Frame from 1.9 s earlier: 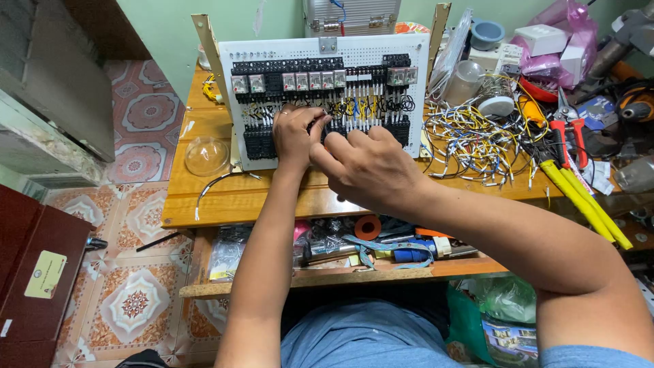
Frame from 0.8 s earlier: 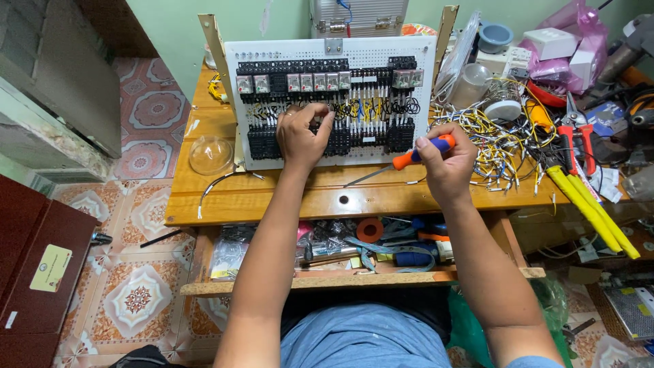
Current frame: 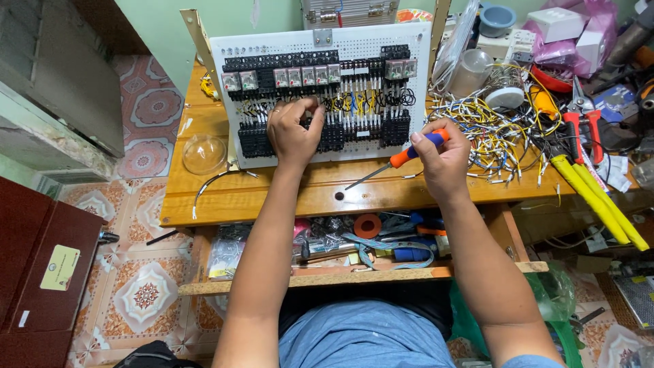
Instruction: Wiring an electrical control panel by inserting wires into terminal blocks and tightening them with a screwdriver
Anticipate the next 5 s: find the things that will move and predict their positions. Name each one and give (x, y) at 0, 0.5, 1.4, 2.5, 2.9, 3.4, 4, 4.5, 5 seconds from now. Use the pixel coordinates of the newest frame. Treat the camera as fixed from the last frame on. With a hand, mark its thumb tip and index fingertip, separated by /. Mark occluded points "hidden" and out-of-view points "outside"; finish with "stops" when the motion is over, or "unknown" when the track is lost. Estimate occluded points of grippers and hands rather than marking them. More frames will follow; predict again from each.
orange and blue screwdriver: (403, 157) (401, 159) (398, 160) (381, 114) (344, 93) (325, 84) (319, 81) stops
right hand: (415, 133)/(422, 136) (409, 136)/(419, 138) (405, 138)/(416, 139) (387, 120)/(399, 106) (339, 104)/(354, 84) (322, 101)/(313, 93) (310, 98)/(300, 96) (323, 101)/(309, 93) (324, 95)/(314, 88)

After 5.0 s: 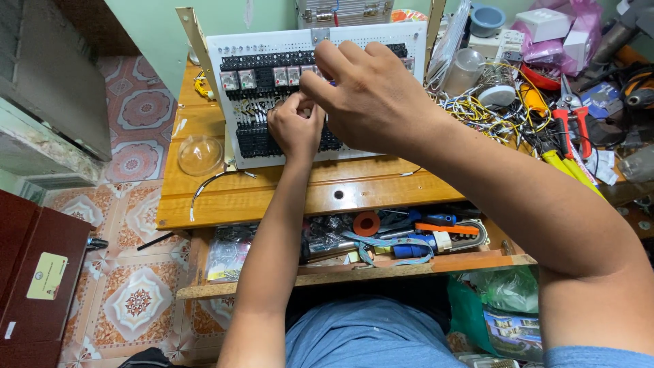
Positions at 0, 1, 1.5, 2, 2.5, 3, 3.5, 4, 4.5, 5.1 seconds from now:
orange and blue screwdriver: (325, 77) (318, 88) (319, 88) (319, 95) (319, 102) (428, 147) (528, 205) (577, 153) (521, 134) (537, 127)
short black wire: (306, 110) hidden hidden hidden (305, 115) (308, 116) (312, 119) stops
left hand: (320, 101)/(316, 100) (314, 104)/(304, 120) (311, 106)/(308, 116) (309, 100)/(304, 120) (320, 100)/(317, 102) (317, 114)/(315, 103) (320, 115)/(318, 101) stops
right hand: (331, 92)/(322, 86) (318, 97)/(304, 84) (295, 115)/(301, 81) (307, 101)/(295, 84) (313, 104)/(335, 102) (447, 127)/(449, 130) (565, 183)/(547, 188) (555, 149)/(557, 143) (511, 141)/(514, 136) (519, 135)/(517, 134)

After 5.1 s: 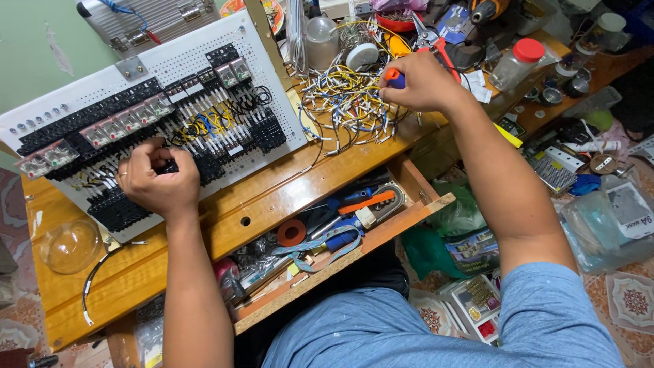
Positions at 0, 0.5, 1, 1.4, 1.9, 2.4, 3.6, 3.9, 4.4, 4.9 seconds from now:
orange and blue screwdriver: (395, 80) (389, 88) (412, 54) (421, 42) (297, 140) (272, 173) (277, 163) stops
short yellow wire: hidden hidden (393, 63) (367, 61) (240, 153) (232, 172) (249, 180) (252, 182) (250, 189) (248, 188)
left hand: (167, 155)/(164, 146) (167, 153)/(163, 147) (168, 154)/(163, 145) (167, 155)/(161, 145) (207, 171)/(228, 165) (235, 181)/(230, 163) (246, 184)/(251, 180) (249, 188)/(254, 182) stops
right hand: (383, 93)/(383, 92) (388, 103)/(383, 92) (404, 64)/(400, 61) (385, 54)/(394, 45) (258, 144)/(263, 132) (250, 184)/(248, 179) (250, 167)/(254, 172) (245, 162)/(259, 177) (244, 173)/(252, 179) (248, 176)/(246, 166)

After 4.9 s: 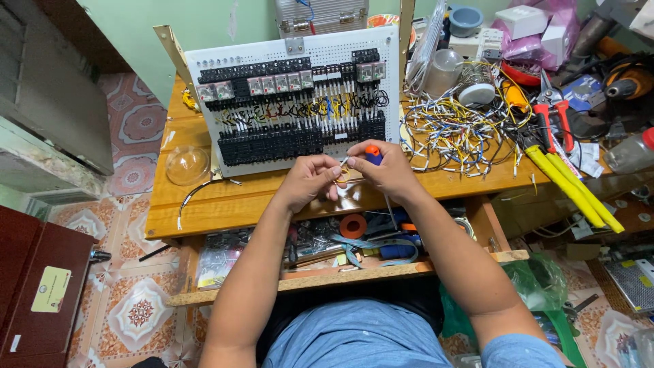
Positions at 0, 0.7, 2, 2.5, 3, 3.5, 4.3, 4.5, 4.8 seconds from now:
orange and blue screwdriver: (375, 158) (369, 166) (368, 165) (376, 157) (369, 163) (366, 166) (377, 158) (376, 157) (387, 148)
short yellow wire: (342, 169) (342, 179) (342, 172) (319, 143) (276, 120) (274, 116) (349, 144) (350, 151) (360, 145)
left hand: (341, 169)/(345, 169) (343, 176)/(348, 175) (342, 177)/(345, 170) (313, 146)/(311, 143) (282, 115)/(277, 113) (285, 112)/(279, 110) (342, 151)/(341, 146) (344, 161)/(343, 155) (359, 172)/(357, 160)
right hand: (349, 158)/(350, 150) (348, 174)/(347, 168) (346, 174)/(346, 167) (351, 158)/(351, 152) (346, 167)/(346, 161) (344, 170)/(343, 165) (350, 156)/(350, 155) (353, 158)/(354, 159) (369, 150)/(369, 149)

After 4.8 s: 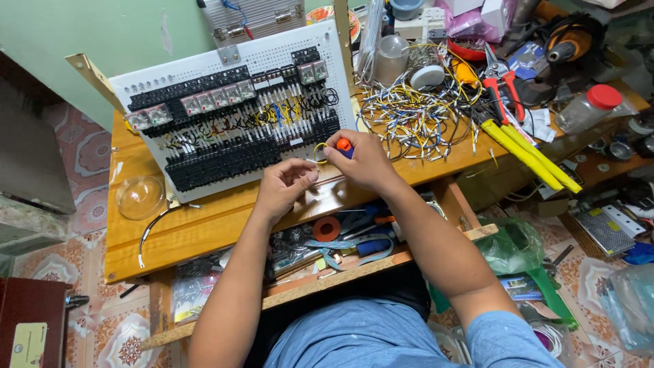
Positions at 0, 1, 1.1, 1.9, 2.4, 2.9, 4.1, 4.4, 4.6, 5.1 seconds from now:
orange and blue screwdriver: (345, 149) (432, 100) (442, 102) (455, 124) (448, 124) (462, 99) (330, 160) (330, 160) (326, 165) (333, 156)
short black wire: hidden hidden hidden hidden hidden (441, 105) (300, 158) (297, 153) (300, 159) (304, 159)
left hand: (322, 177)/(319, 165) (324, 185)/(322, 176) (324, 185)/(324, 176) (325, 184)/(324, 176) (321, 185)/(320, 176) (321, 184)/(321, 176) (294, 167)/(300, 167) (295, 166)/(297, 162) (304, 165)/(302, 157) (303, 165)/(305, 161)
right hand: (328, 153)/(327, 152) (418, 111)/(419, 110) (433, 116)/(436, 116) (452, 133)/(446, 130) (444, 138)/(445, 132) (448, 106)/(447, 102) (305, 172)/(302, 154) (304, 163)/(309, 158) (305, 174)/(301, 167) (306, 158)/(308, 155)

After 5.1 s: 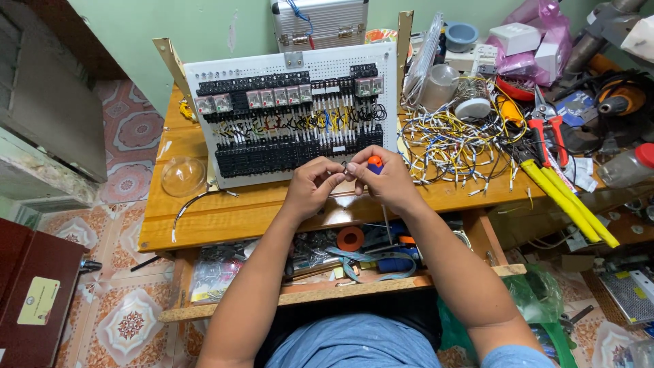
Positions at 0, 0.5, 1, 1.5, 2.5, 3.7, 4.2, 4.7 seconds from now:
short black wire: (345, 167) (344, 165) (346, 171) (344, 179) (344, 186) (343, 173) (271, 135) (277, 133)
left hand: (343, 173)/(346, 169) (341, 167)/(342, 167) (340, 168)/(346, 168) (340, 174)/(345, 180) (343, 181)/(347, 186) (340, 172)/(340, 167) (278, 131)/(276, 132) (286, 129)/(284, 128)

